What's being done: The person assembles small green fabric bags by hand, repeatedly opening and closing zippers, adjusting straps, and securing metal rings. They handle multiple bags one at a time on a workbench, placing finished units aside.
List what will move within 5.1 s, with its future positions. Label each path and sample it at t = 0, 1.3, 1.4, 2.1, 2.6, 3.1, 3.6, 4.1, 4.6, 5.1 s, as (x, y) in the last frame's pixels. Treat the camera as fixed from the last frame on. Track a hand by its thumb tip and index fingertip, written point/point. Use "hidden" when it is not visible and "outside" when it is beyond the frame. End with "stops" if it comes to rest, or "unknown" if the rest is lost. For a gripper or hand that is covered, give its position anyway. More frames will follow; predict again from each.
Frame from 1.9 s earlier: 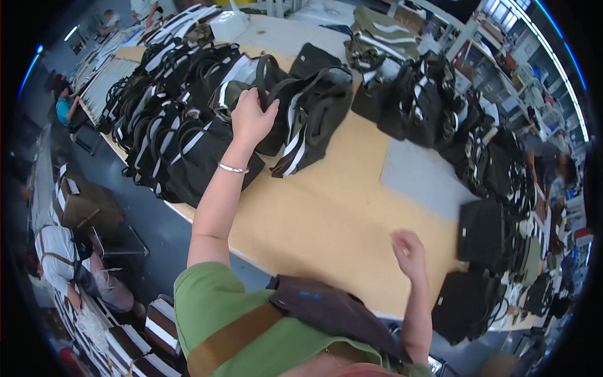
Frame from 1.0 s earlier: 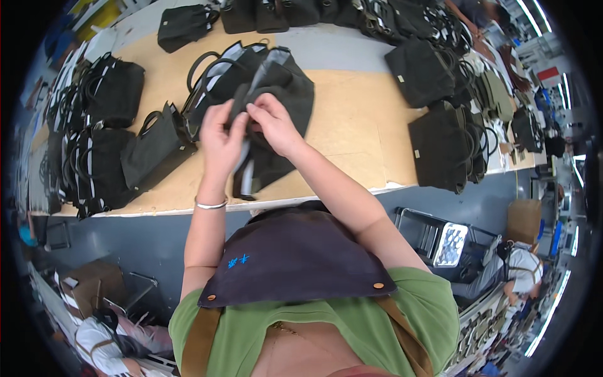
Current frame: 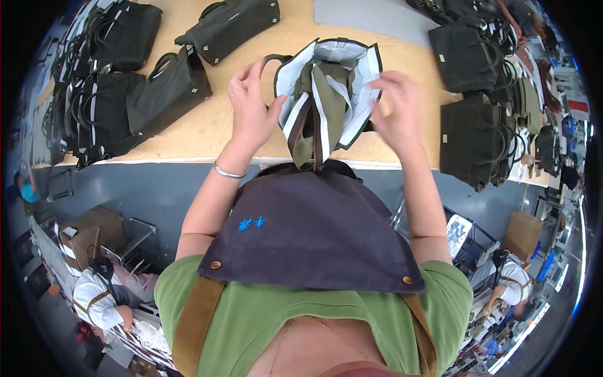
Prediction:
dark green fabric handbag with pale lining: (326, 99) (325, 98) (324, 97) (329, 100) (324, 97) (314, 118) stops
left hand: (281, 95)/(270, 69) (285, 121)/(293, 120) (295, 113)/(296, 109) (321, 80)/(313, 72) (339, 148)/(337, 141) (334, 132)/(330, 121) (341, 130)/(334, 121) (346, 128)/(338, 120) (342, 128)/(331, 123) (339, 128)/(328, 123)
right hand: (379, 100)/(371, 87) (328, 163)/(306, 148) (320, 165)/(300, 146) (331, 117)/(340, 121) (342, 79)/(339, 78) (351, 109)/(341, 106) (361, 119)/(353, 110) (368, 113)/(355, 114) (369, 114)/(353, 117) (364, 119)/(349, 118)

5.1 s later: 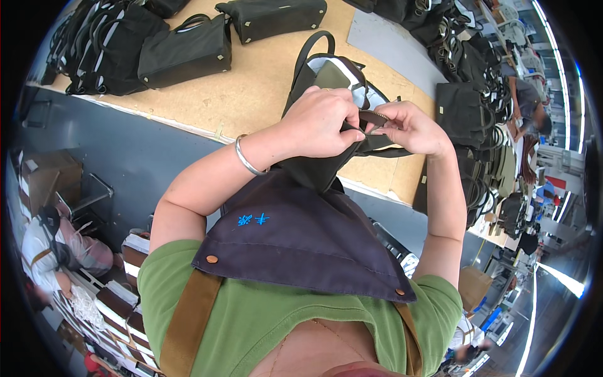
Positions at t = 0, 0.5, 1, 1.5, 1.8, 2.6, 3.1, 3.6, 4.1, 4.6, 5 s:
dark green fabric handbag with pale lining: (332, 124) (332, 125) (330, 124) (324, 124) (329, 123) (334, 125) (331, 127) (327, 124) (330, 119) (340, 112) (345, 100)
left hand: (356, 138)/(347, 130) (358, 140)/(348, 131) (353, 142)/(353, 130) (363, 114)/(356, 108) (366, 112)/(359, 111) (365, 113)/(365, 110) (362, 113)/(362, 111) (357, 116)/(356, 112) (358, 133)/(352, 131) (287, 104)/(303, 101) (345, 106)/(349, 106)
right hand: (377, 137)/(365, 132) (372, 147)/(366, 137) (372, 145)/(366, 139) (368, 136)/(376, 113) (374, 133)/(382, 126) (369, 125)/(376, 125) (367, 123)/(374, 125) (366, 123)/(380, 102) (371, 126)/(383, 99) (390, 144)/(382, 130) (381, 145)/(375, 136)

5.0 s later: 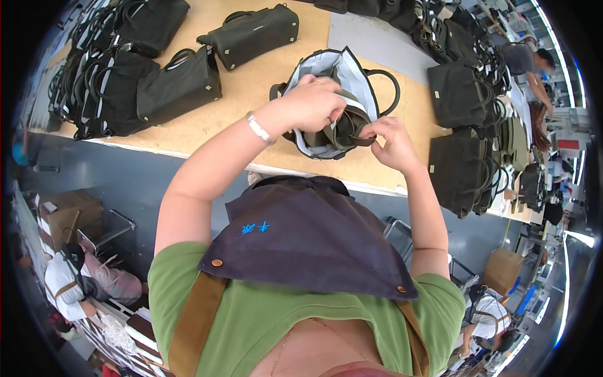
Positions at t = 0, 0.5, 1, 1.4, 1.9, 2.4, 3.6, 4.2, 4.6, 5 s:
dark green fabric handbag with pale lining: (330, 106) (328, 102) (334, 102) (331, 101) (332, 101) (334, 103) (337, 119) (326, 140) stops
left hand: (330, 111)/(333, 110) (292, 147)/(295, 146) (321, 146)/(321, 141) (334, 150)/(327, 144) (323, 152)/(317, 148) (335, 113)/(331, 115) (310, 122)/(317, 119) (309, 135)/(309, 121) (307, 140)/(305, 123) (309, 141)/(308, 125)
right hand: (375, 143)/(367, 134) (324, 137)/(322, 133) (337, 145)/(340, 129) (350, 127)/(347, 124) (351, 124)/(346, 120) (348, 125)/(344, 122) (345, 126)/(342, 124) (333, 136)/(329, 130) (334, 139)/(327, 135) (337, 145)/(326, 142)

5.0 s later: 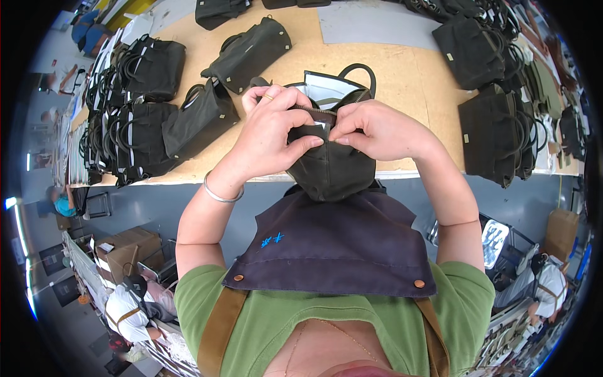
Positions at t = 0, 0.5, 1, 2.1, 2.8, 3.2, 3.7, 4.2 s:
dark green fabric handbag with pale lining: (330, 141) (329, 143) (323, 144) (318, 142) (318, 143) (322, 145) stops
left hand: (314, 145)/(308, 130) (314, 148)/(307, 135) (309, 144)/(297, 135) (311, 128)/(298, 123) (314, 130)/(300, 129) (311, 130)/(308, 120) (308, 141)/(304, 133) (307, 137)/(303, 134)
right hand: (344, 142)/(333, 142) (339, 153)/(332, 151) (334, 146)/(334, 138) (327, 121)/(326, 120) (330, 120)/(326, 127) (331, 129)/(329, 124) (330, 142)/(333, 134) (328, 131)/(330, 134)

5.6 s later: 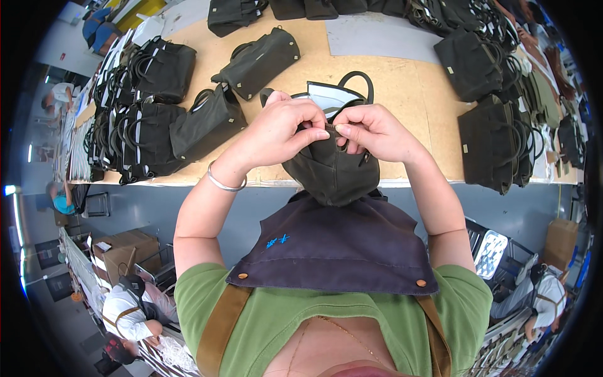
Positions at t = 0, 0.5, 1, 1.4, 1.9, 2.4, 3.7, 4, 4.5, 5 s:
dark green fabric handbag with pale lining: (333, 148) (332, 148) (331, 148) (334, 148) (323, 142) (318, 144) (326, 147) (329, 114) (325, 111) (335, 127)
left hand: (323, 137)/(313, 134) (324, 137)/(314, 133) (319, 136)/(317, 131) (324, 151)/(316, 146) (300, 147)/(291, 137) (311, 149)/(316, 126) (319, 148)/(321, 143) (329, 156)/(333, 150) (341, 161)/(340, 138) (288, 111)/(291, 106)
right hand: (338, 129)/(336, 136) (337, 129)/(336, 136) (334, 150)/(344, 130) (349, 139)/(349, 131) (353, 117)/(340, 111) (348, 131)/(336, 128) (349, 140)/(344, 139) (361, 150)/(356, 145) (346, 121)/(348, 102) (389, 114)/(388, 117)

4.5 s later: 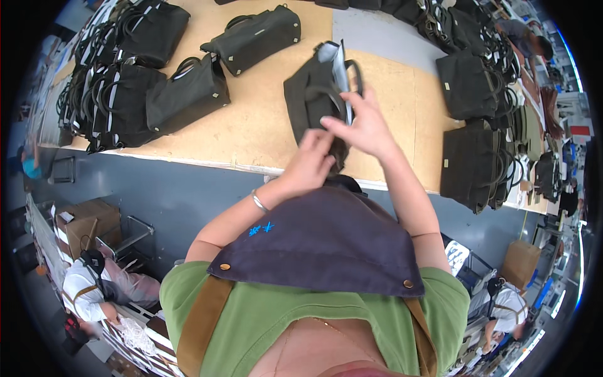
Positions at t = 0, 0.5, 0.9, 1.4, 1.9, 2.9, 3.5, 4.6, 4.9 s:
dark green fabric handbag with pale lining: (320, 102) (330, 122) (337, 124) (341, 125) (340, 124) (331, 134) (328, 136) stops
left hand: (327, 156)/(331, 132) (283, 95)/(286, 90) (283, 104)/(284, 98) (332, 139)/(342, 123) (323, 118)/(325, 108) (344, 144)/(343, 134) (347, 140)/(341, 131) stops
right hand: (341, 116)/(346, 97) (388, 119)/(386, 123) (409, 136)/(390, 129) (350, 142)/(349, 137) (376, 135)/(373, 130) (363, 120)/(356, 121) (371, 126)/(359, 126) (360, 115)/(353, 119) (368, 121)/(357, 122)

